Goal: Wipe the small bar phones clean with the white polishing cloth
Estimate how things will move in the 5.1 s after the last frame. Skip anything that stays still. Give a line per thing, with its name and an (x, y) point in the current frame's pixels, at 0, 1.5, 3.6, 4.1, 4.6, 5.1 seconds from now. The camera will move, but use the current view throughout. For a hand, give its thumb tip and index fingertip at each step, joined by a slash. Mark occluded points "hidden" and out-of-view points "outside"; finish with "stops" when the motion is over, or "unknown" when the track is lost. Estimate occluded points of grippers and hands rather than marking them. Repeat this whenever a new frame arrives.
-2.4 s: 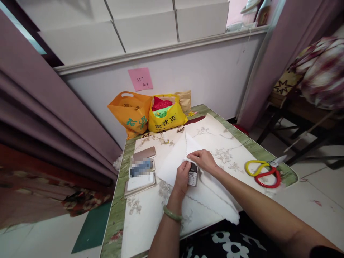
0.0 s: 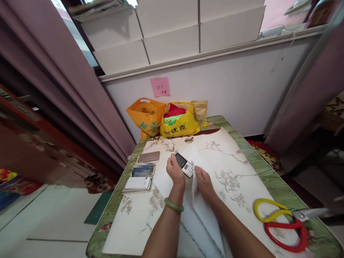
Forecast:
silver and black bar phone: (185, 165) (191, 180) (182, 173) (188, 182) (187, 185) (185, 179)
left hand: (172, 155)/(177, 161) (190, 172)/(193, 177) (182, 170)/(185, 170) (188, 176)/(189, 179) (190, 177)/(192, 178) (184, 173)/(187, 175)
right hand: (196, 167)/(193, 175) (199, 166)/(196, 169) (190, 175)/(191, 174) (197, 168)/(199, 167) (195, 170)/(193, 167) (196, 169)/(195, 166)

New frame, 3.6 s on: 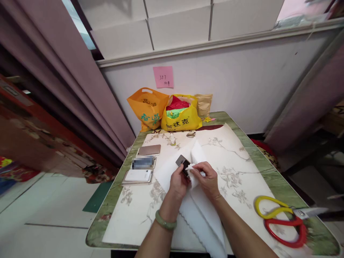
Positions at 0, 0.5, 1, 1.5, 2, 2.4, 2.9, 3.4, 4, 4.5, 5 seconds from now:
silver and black bar phone: (184, 167) (191, 176) (190, 180) (188, 174) (187, 171) (183, 166) (184, 167) (190, 172) (190, 173) (186, 170) (186, 165)
left hand: (184, 164)/(187, 165) (191, 170)/(192, 174) (193, 172)/(195, 173) (187, 167)/(189, 170) (189, 175)/(184, 168) (184, 167)/(180, 163) (185, 168)/(175, 158) (193, 177)/(185, 158) (196, 185)/(187, 159) (188, 173)/(185, 164) (190, 176)/(191, 164)
right hand: (193, 170)/(194, 169) (200, 163)/(202, 163) (198, 165)/(195, 162) (199, 164)/(197, 161) (197, 165)/(198, 159) (194, 169)/(195, 168) (194, 168)/(194, 173) (195, 167)/(194, 169) (194, 168)/(195, 169) (214, 159)/(208, 155) (199, 166)/(200, 164)

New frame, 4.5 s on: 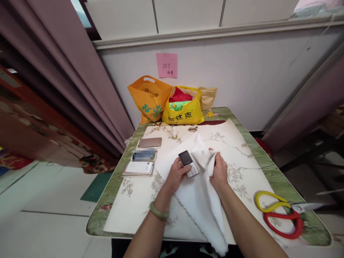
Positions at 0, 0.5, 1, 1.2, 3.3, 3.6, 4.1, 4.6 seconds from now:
silver and black bar phone: (189, 164) (189, 159) (189, 172) (191, 176) (197, 175) (195, 172) (186, 160) (197, 170)
left hand: (191, 167)/(187, 158) (193, 170)/(193, 158) (194, 175)/(196, 157) (194, 178)/(195, 158) (202, 178)/(199, 181) (197, 168)/(197, 174) (184, 158)/(187, 165) (199, 168)/(198, 175)
right hand: (218, 153)/(211, 150) (203, 160)/(204, 158) (195, 164)/(196, 166) (193, 165)/(197, 166) (205, 157)/(204, 164) (202, 158)/(202, 169) (190, 168)/(193, 172) (206, 157)/(204, 168)

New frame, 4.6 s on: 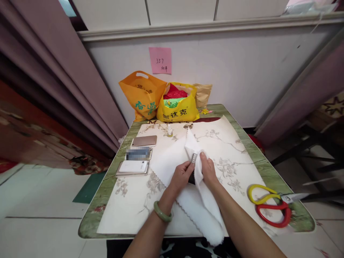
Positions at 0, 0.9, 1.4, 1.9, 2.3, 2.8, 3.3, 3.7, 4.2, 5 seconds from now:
silver and black bar phone: (192, 168) (187, 161) (191, 169) (190, 165) (191, 154) (194, 161) (191, 157) (186, 155) (194, 168) (182, 154)
left hand: (194, 165)/(194, 172) (192, 166)/(190, 170) (192, 166)/(194, 174) (188, 161)/(189, 167) (186, 154)/(190, 164) (192, 162)/(191, 170) (190, 160)/(190, 169) (184, 157)/(188, 163) (197, 168)/(195, 172) (183, 158)/(182, 158)
right hand: (201, 154)/(199, 165) (200, 155)/(195, 159) (202, 154)/(197, 163) (200, 154)/(197, 163) (191, 160)/(191, 165) (202, 153)/(199, 162) (196, 156)/(195, 167) (190, 163)/(190, 166) (200, 153)/(198, 162) (191, 161)/(190, 161)

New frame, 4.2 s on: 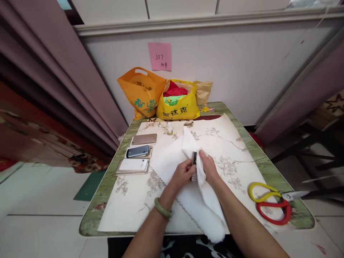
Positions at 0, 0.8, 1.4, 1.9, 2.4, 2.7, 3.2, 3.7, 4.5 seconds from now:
silver and black bar phone: (194, 166) (182, 152) (191, 166) (190, 169) (190, 168) (189, 161) (188, 156) (190, 172) (190, 164)
left hand: (198, 167)/(195, 170) (183, 156)/(182, 156) (188, 159)/(191, 167) (192, 164)/(192, 169) (191, 160)/(188, 168) (186, 157)/(186, 165) (183, 155)/(186, 161) (194, 164)/(193, 171) (188, 159)/(189, 166)
right hand: (200, 152)/(198, 160) (191, 159)/(191, 160) (204, 153)/(202, 163) (201, 153)/(201, 163) (199, 154)/(198, 164) (194, 156)/(193, 166) (188, 162)/(189, 165) (200, 154)/(198, 160) (196, 155)/(193, 161)

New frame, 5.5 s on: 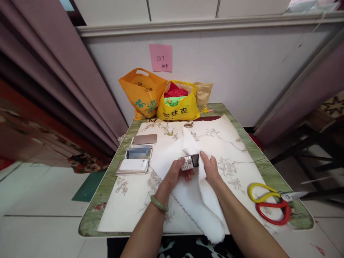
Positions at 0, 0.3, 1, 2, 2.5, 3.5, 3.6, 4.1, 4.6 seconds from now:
silver and black bar phone: (189, 162) (188, 165) (189, 162) (186, 162) (187, 154) (195, 157) (193, 151) (191, 148) (190, 155)
white polishing cloth: (193, 186) (193, 185) (193, 185) (202, 179) (197, 179) (187, 179) (190, 181) (187, 183) (186, 186)
left hand: (186, 159)/(193, 171) (186, 157)/(191, 168) (187, 159)/(191, 164) (180, 155)/(189, 162) (185, 149)/(189, 155) (192, 152)/(199, 155) (192, 153)/(198, 153) (182, 150)/(192, 154) (183, 150)/(193, 149)
right hand: (202, 153)/(197, 156) (200, 155)/(194, 161) (197, 156)/(195, 160) (246, 144)/(237, 148) unknown

